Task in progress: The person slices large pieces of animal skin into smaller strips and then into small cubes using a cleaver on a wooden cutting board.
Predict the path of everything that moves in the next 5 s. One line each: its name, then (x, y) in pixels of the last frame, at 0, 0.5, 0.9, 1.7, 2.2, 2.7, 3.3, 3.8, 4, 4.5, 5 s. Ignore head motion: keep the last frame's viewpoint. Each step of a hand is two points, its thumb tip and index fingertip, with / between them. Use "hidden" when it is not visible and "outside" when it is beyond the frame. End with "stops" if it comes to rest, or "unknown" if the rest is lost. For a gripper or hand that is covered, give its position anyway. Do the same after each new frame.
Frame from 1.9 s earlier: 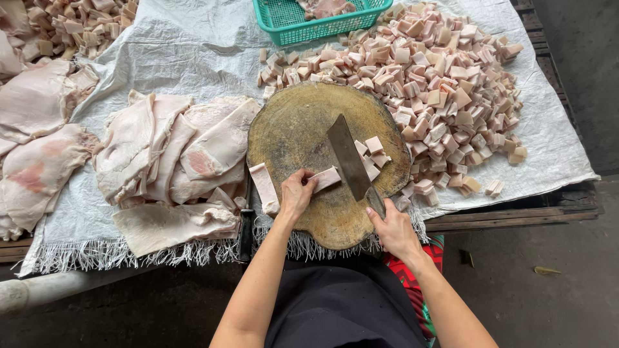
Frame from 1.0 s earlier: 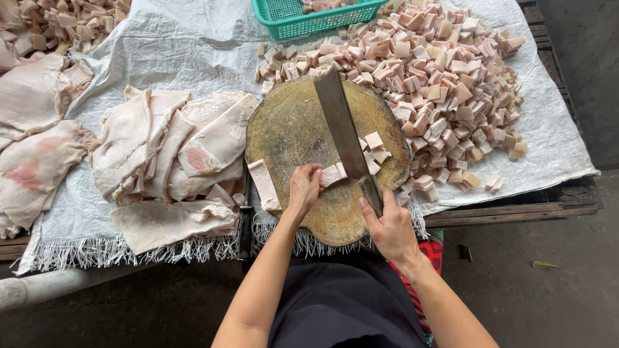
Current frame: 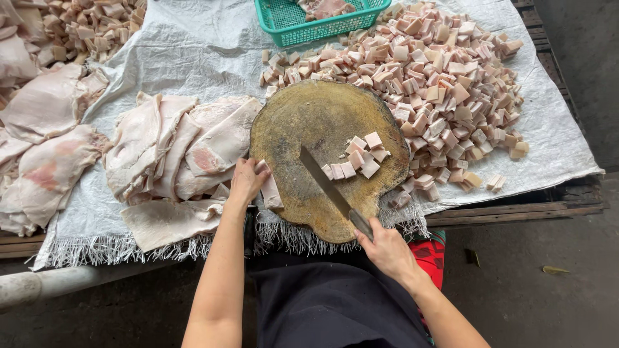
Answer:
steel cleaver: (332, 191) (364, 169) (356, 151) (347, 134) (339, 160) (325, 169) (406, 158) (409, 121) (426, 87) (413, 112) (448, 112)
long pale skin strip: (268, 186) (323, 163) (328, 173) (325, 172) (319, 175) (322, 175) hidden hidden hidden hidden hidden
handful of skin cubes: hidden hidden hidden hidden (365, 150) (365, 150) (360, 152) (397, 95) (414, 67) hidden hidden
left hand: (268, 170)/(257, 161) (307, 161)/(304, 157) (310, 177)/(307, 175) (311, 173)/(309, 171) (311, 174)/(309, 172) (314, 172)/(312, 171) (343, 183)/(323, 150) (382, 124)/(373, 89) (410, 75)/(386, 43) (389, 142)/(388, 124) (389, 138)/(383, 139)
right hand: (357, 230)/(367, 229) (378, 211)/(390, 207) (373, 202)/(381, 195) (363, 191)/(371, 186) (355, 203)/(364, 208) (339, 205)/(353, 200) (400, 204)/(406, 212) (400, 163)/(402, 171) (418, 131)/(421, 141) (416, 156)/(426, 157) (433, 161)/(433, 168)

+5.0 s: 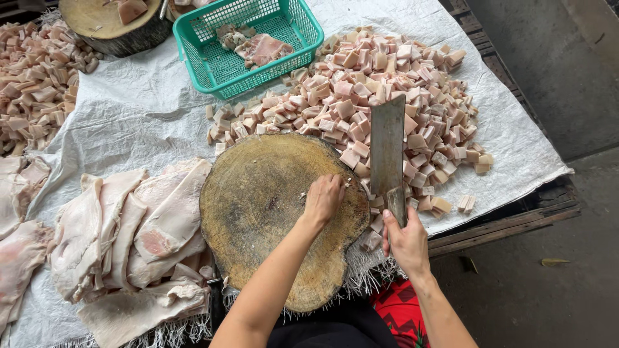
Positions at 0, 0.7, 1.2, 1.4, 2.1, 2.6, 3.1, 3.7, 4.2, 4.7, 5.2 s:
steel cleaver: (389, 157) (332, 204) (331, 217) (337, 215) (311, 205) (351, 205) (350, 204) (351, 203) (319, 214) (316, 217) (309, 192)
tapered skin slab with pink patch: (171, 215) (171, 215) (166, 216) (166, 216) (92, 250) (281, 232) (286, 219) (264, 238) (277, 239) stops
left hand: (343, 182)/(338, 182) (258, 188)/(258, 161) (170, 235)/(137, 225) (170, 231)/(144, 224) (101, 219)/(100, 208) (245, 239)/(248, 224) (271, 240)/(275, 235) (211, 239)/(210, 231) (235, 256)/(230, 254) (241, 243)/(239, 238) (240, 246)/(239, 240)
right hand: (384, 212)/(387, 217) (346, 261)/(355, 250) (348, 267)/(361, 251) (355, 264)/(369, 259) (334, 251)/(346, 241) (362, 258)/(376, 252) (360, 255)/(376, 250) (364, 254)/(375, 247) (339, 264)/(350, 256) (332, 263)/(347, 250) (329, 247)/(343, 234)

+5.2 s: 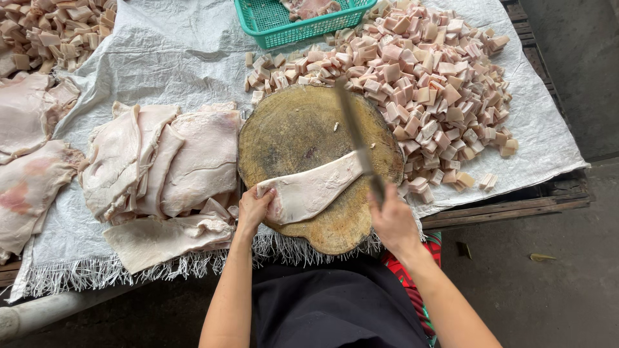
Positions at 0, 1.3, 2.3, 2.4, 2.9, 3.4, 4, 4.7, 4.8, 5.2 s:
steel cleaver: (359, 143) (349, 162) (350, 154) (334, 178) (349, 165) (341, 155) (342, 168) (324, 176) (322, 176) (315, 156)
left hand: (274, 191)/(272, 187) (272, 187)/(273, 183) (283, 192)/(283, 188) (282, 192)/(281, 188) (283, 189)/(286, 187) (290, 184)/(290, 181) (281, 186)/(282, 183) (289, 179)/(287, 166) stops
right hand: (371, 196)/(384, 187) (368, 208)/(379, 206) (361, 217)/(372, 204) (350, 221)/(364, 212) (364, 208)/(369, 207) (356, 215)/(365, 204) (357, 209)/(362, 213) (340, 220)/(355, 217) (338, 218)/(353, 214) (331, 195)/(345, 190)

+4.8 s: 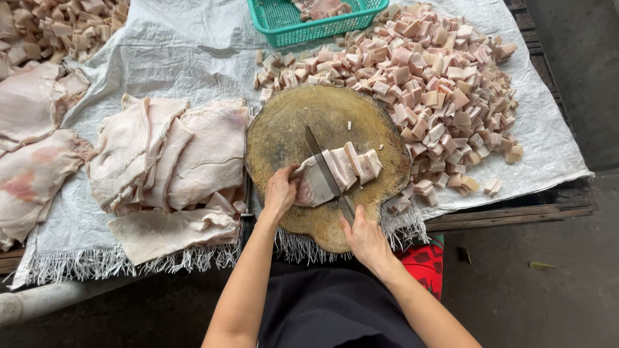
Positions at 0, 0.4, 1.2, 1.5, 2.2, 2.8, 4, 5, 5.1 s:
steel cleaver: (329, 174) (322, 154) (346, 127) (322, 169) (313, 146) (302, 173) (357, 166) (383, 143) (386, 126)
bunch of cut skin strips: hidden hidden hidden hidden hidden (337, 168) (304, 176) (280, 179) (280, 179)
stubby pale skin strip: hidden hidden hidden hidden hidden (366, 163) (340, 174) (360, 167) (361, 166)
left hand: (296, 178)/(296, 165) (291, 177)/(293, 167) (299, 165)/(290, 158) (297, 162)/(295, 155) (289, 168)/(284, 157) (291, 177)/(286, 171) (324, 180)/(310, 153) (353, 166)/(349, 162) (352, 164)/(350, 162)
right hand: (343, 217)/(358, 213) (337, 194)/(350, 190) (363, 197)/(370, 190) (334, 208)/(348, 205) (337, 200)/(345, 198) (326, 214)/(338, 208) (366, 212)/(374, 212) (393, 201)/(401, 198) (393, 194)/(402, 188)

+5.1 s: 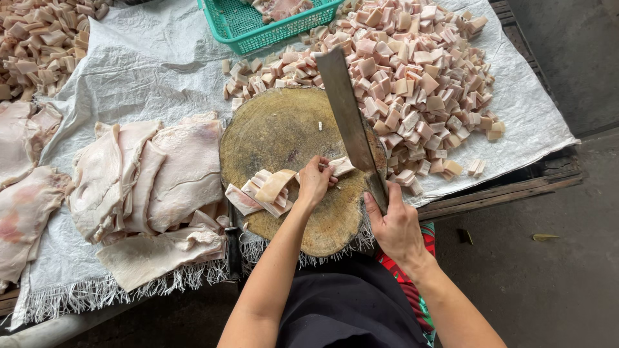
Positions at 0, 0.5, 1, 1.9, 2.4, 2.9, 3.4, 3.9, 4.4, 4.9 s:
steel cleaver: (352, 128) (357, 144) (340, 168) (332, 163) (323, 166) (346, 167) (342, 169) (343, 167) (340, 156) (332, 167)
small pale skin strip: hidden hidden (310, 186) (328, 177) hidden hidden hidden hidden hidden hidden
pink-streaked skin strip: (276, 186) (276, 186) (276, 186) (276, 186) (279, 182) (321, 168) (324, 178) (328, 175) (323, 179) (317, 181)
left hand: (331, 166)/(329, 163) (322, 162)/(322, 156) (310, 177)/(305, 173) (321, 173)/(316, 173) (286, 200)/(271, 177) (316, 177)/(312, 172) (309, 184)/(305, 178) (302, 189)/(308, 178) (306, 182)/(303, 180) (307, 181)/(302, 180)
right hand: (367, 198)/(377, 189) (369, 193)/(375, 196) (360, 212)/(367, 210) (354, 206)/(363, 206) (347, 217)/(354, 214) (360, 210)/(373, 208) (355, 217)/(370, 215) (354, 214)/(369, 215) (358, 207)/(368, 200) (354, 212)/(365, 209)

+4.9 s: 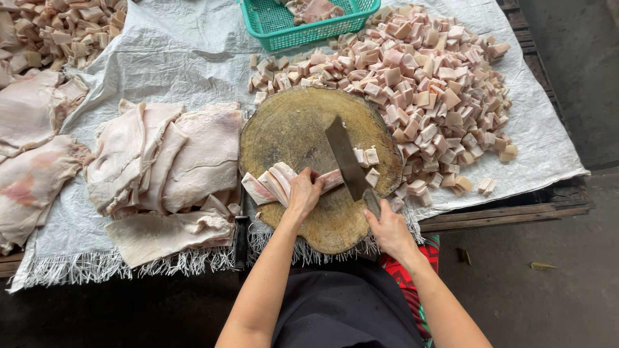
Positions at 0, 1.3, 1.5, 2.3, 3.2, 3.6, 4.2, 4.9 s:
steel cleaver: (349, 166) (395, 151) (395, 161) (358, 173) (354, 164) (345, 172) (370, 150) (364, 170)
small bunch of skin cubes: (368, 162) (361, 165) (370, 156) (373, 148) (373, 148) (373, 148) hidden hidden
narrow pale skin strip: hidden (289, 178) (289, 178) (287, 178) (341, 177) (341, 178) hidden hidden
thin pale skin strip: hidden hidden hidden hidden (289, 183) (289, 183) (289, 183) (311, 177)
left hand: (323, 177)/(317, 176) (351, 189)/(330, 160) (365, 172)/(350, 141) (290, 173)/(273, 168) (330, 178)/(328, 176) (332, 179)/(328, 176) (280, 160)/(280, 152) (303, 175)/(300, 172)
right hand: (367, 212)/(377, 211) (395, 201)/(398, 207) (392, 204)/(402, 207) (373, 216)/(383, 213) (368, 212)/(376, 207) (358, 212)/(375, 198) (381, 203)/(388, 200) (376, 211)/(384, 212)

